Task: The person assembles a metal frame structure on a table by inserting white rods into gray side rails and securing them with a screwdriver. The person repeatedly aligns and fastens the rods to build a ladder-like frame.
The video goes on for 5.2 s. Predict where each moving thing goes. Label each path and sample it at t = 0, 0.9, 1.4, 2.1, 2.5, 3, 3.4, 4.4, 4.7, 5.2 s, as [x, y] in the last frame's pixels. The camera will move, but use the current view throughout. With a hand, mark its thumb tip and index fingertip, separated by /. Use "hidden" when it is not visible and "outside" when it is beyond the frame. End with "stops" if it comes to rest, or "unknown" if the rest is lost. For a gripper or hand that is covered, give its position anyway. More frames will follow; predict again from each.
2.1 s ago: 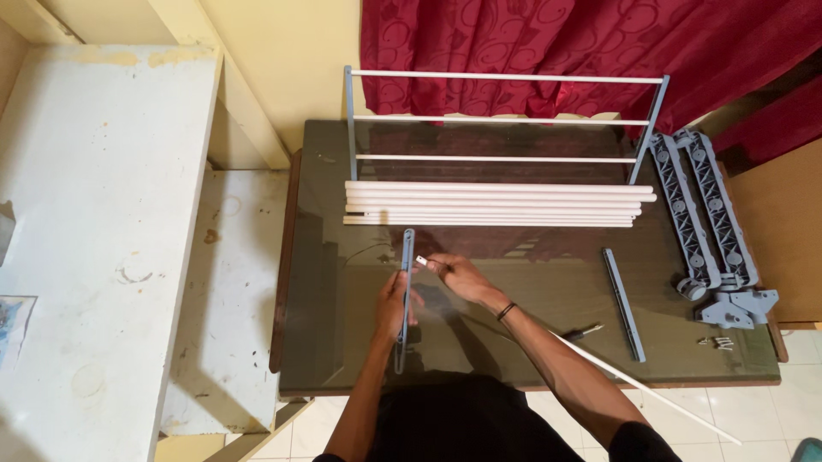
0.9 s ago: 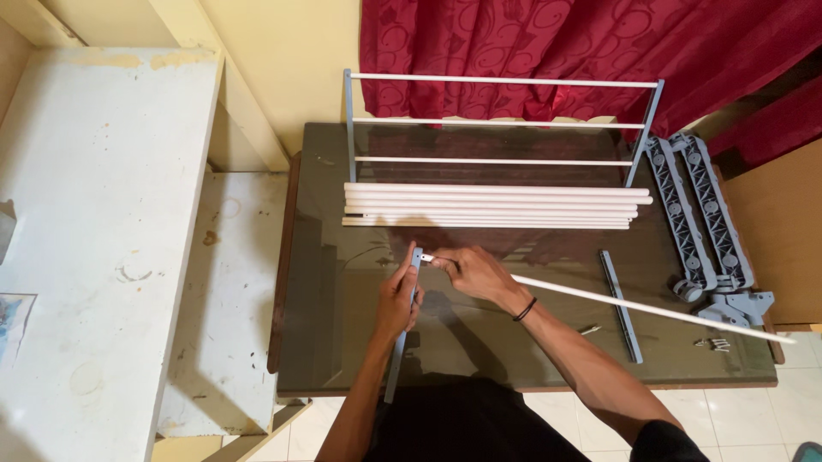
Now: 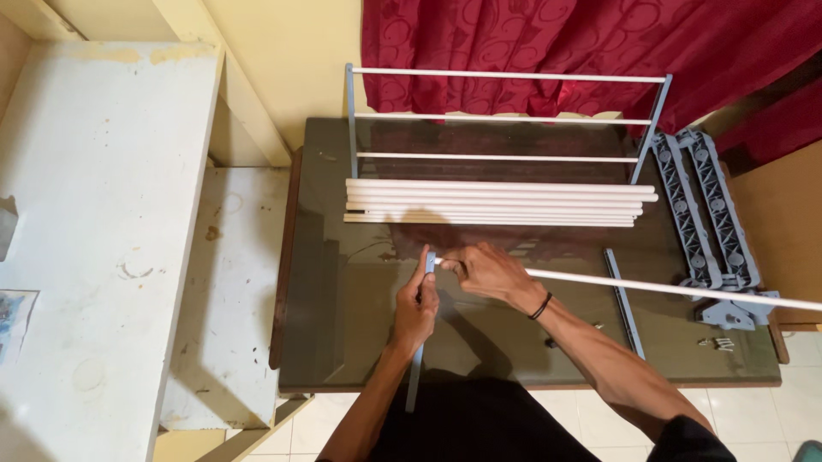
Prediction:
gray side rail: [420, 331] [425, 331] [413, 326] [412, 334] [414, 349] [433, 353] [430, 361] [433, 363] [431, 362] [404, 354]
thin white rod: [625, 284] [628, 276] [626, 291] [597, 286] [613, 285] [638, 280] [637, 293] [638, 292] [641, 295] [628, 329]
left hand: [433, 278]/[427, 248] [433, 276]/[426, 243] [411, 260]/[429, 254] [427, 244]/[432, 275] [428, 234]/[424, 274] [437, 242]/[435, 276] [438, 245]/[433, 280] [440, 247]/[438, 278] [439, 251]/[437, 282] [429, 232]/[432, 276]
right hand: [462, 268]/[444, 264] [462, 266]/[447, 256] [452, 266]/[438, 252] [464, 286]/[456, 274] [469, 290]/[450, 283] [489, 290]/[456, 270] [494, 302]/[472, 292] [495, 300]/[469, 281] [499, 298]/[469, 281] [478, 300]/[475, 308]

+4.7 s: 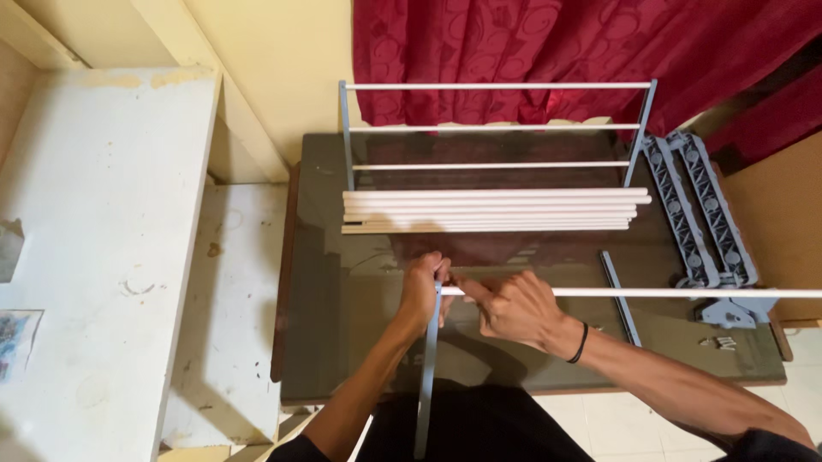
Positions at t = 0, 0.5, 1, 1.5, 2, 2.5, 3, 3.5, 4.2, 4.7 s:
gray side rail: [429, 366] [401, 358] [394, 366] [405, 374] [404, 386] [407, 369] [422, 377] [406, 375] [423, 384] [432, 390]
thin white rod: [632, 293] [620, 327] [613, 362] [628, 362] [621, 402] [611, 317] [630, 322] [620, 389] [621, 379] [622, 379]
left hand: [433, 255]/[432, 286] [423, 237]/[427, 280] [438, 245]/[428, 285] [445, 256]/[436, 290] [465, 274]/[446, 310] [440, 241]/[435, 279] [439, 250]/[436, 287] [464, 252]/[452, 294] [459, 268]/[451, 304] [459, 270]/[453, 305]
right hand: [493, 301]/[464, 284] [472, 302]/[470, 311] [491, 313]/[489, 345] [530, 339]/[513, 343] [500, 346]/[543, 353] [485, 309]/[475, 295] [508, 318]/[477, 306] [489, 316]/[492, 357] [518, 347]/[493, 334] [525, 353]/[501, 332]

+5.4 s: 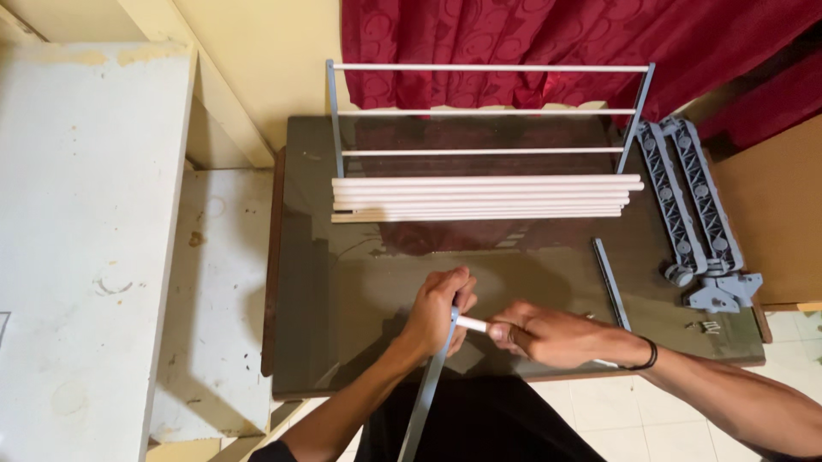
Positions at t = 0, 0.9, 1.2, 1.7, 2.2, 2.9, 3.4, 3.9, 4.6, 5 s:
gray side rail: [428, 388] [411, 377] [391, 356] [345, 364] [333, 337] [322, 316] [356, 275] stops
gray side rail: [613, 290] [613, 290] [613, 290] [613, 290] [613, 290] [613, 290] [613, 290] [613, 290] [653, 285] [662, 298]
thin white rod: [614, 364] [630, 350] [608, 286] [528, 265] [506, 244] [468, 273] [451, 270] [443, 267] [502, 246] [517, 248]
left hand: [460, 269]/[453, 309] [433, 256]/[435, 293] [376, 237]/[406, 274] [347, 268]/[359, 285] [338, 265]/[342, 281] [316, 273]/[304, 279] [553, 265]/[548, 257] [576, 260]/[581, 246] [645, 230]/[646, 220] [667, 231]/[666, 223]
right hand: [489, 328]/[517, 347] [484, 320]/[497, 335] [438, 276]/[459, 289] [373, 291]/[397, 293] [397, 280]/[409, 277] [518, 270]/[512, 262] [502, 272]/[500, 263] [570, 298]/[569, 283] [639, 255]/[647, 244] [669, 247]/[654, 239]

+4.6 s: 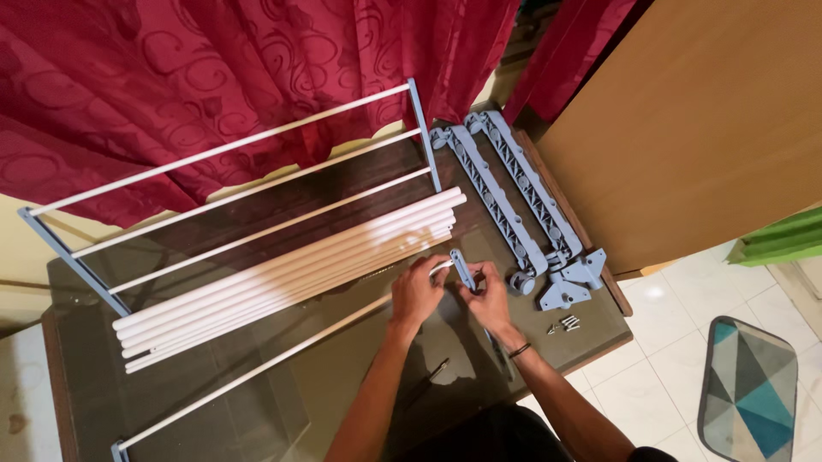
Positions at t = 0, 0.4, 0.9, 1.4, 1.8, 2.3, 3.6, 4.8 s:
gray side rail: [119, 453] [119, 453] [119, 453] [119, 453] [119, 453] [119, 453] [119, 453] outside
gray side rail: [483, 312] [486, 332] [510, 346] [527, 355] [523, 357] [528, 366] [487, 309] [477, 312]
thin white rod: [293, 350] [298, 358] [301, 366] [302, 368] [303, 372] [306, 378] [298, 351] [305, 339]
left hand: [445, 270]/[445, 258] [456, 275]/[456, 263] [463, 287]/[466, 272] [467, 294]/[476, 279] [465, 298]/[472, 288] [465, 299]/[471, 290] [415, 302]/[419, 279] [190, 460]/outside
right hand: [461, 286]/[465, 272] [476, 278]/[464, 270] [489, 285]/[472, 282] [499, 292]/[481, 285] [496, 300]/[491, 285] [492, 295]/[487, 312] [470, 272]/[474, 270] [460, 316]/[475, 290]

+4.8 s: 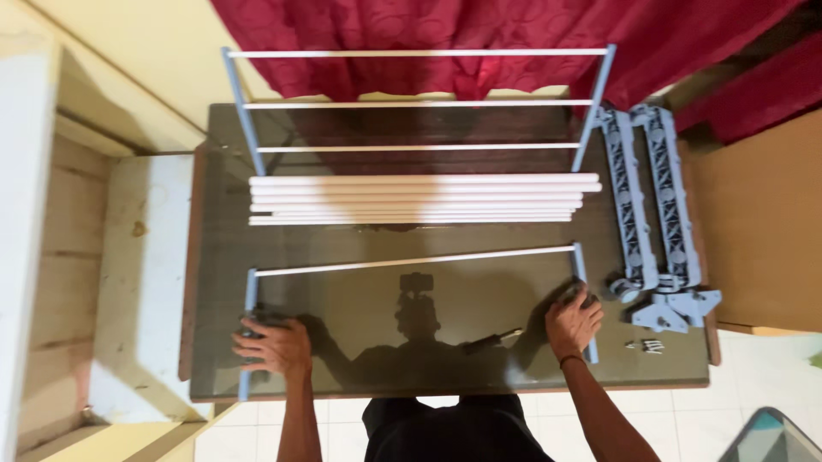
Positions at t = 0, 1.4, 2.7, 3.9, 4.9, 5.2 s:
gray side rail: [248, 334] [261, 315] stops
thin white rod: [411, 221] [411, 221] [411, 221] [420, 222] [425, 228] [429, 239]
left hand: [282, 320]/[239, 320] [280, 319]/[261, 303] [454, 250]/[450, 236] [466, 229]/[467, 223] [459, 229]/[459, 220] [465, 239]/[468, 229]
right hand: [556, 301]/[583, 283] [468, 302]/[479, 278] [575, 315]/[588, 296] [553, 283]/[552, 267] [546, 286]/[547, 265] [525, 269]/[528, 243]

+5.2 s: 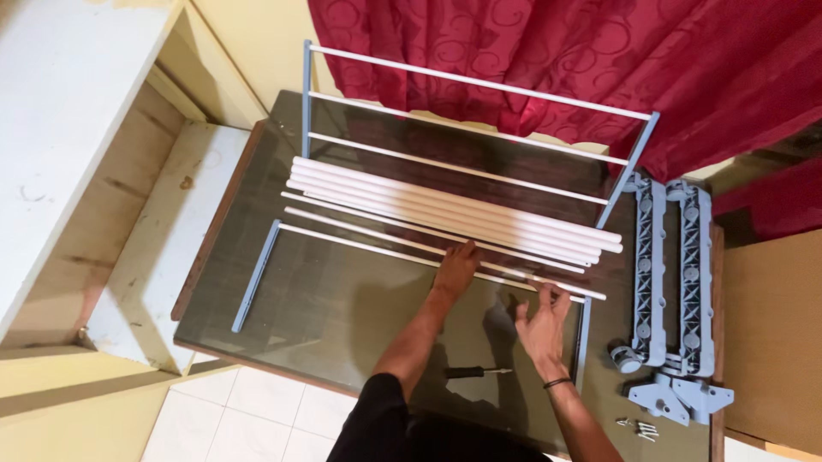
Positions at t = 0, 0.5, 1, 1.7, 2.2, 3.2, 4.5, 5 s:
gray side rail: [256, 276] [256, 276] [256, 276] [256, 276] [256, 276] [256, 276] [260, 256] [257, 263]
thin white rod: [439, 252] [437, 253] [424, 244] [420, 247] [428, 243] stops
thin white rod: [430, 231] [430, 231] [430, 231] [429, 231] [429, 259] [471, 333] [407, 308] [409, 291]
left hand: [476, 265]/[481, 257] [474, 269]/[478, 263] [460, 267]/[466, 261] [461, 252]/[463, 252] [399, 239]/[392, 235] [388, 295]/[390, 294] [275, 258]/[270, 248] [267, 254]/[270, 246]
right hand: [525, 304]/[534, 280] [533, 313]/[544, 288] [551, 287]/[553, 274] [553, 276]/[556, 269] [575, 340]/[573, 318] [406, 309]/[390, 293] [382, 297]/[368, 285] [361, 283]/[362, 271]

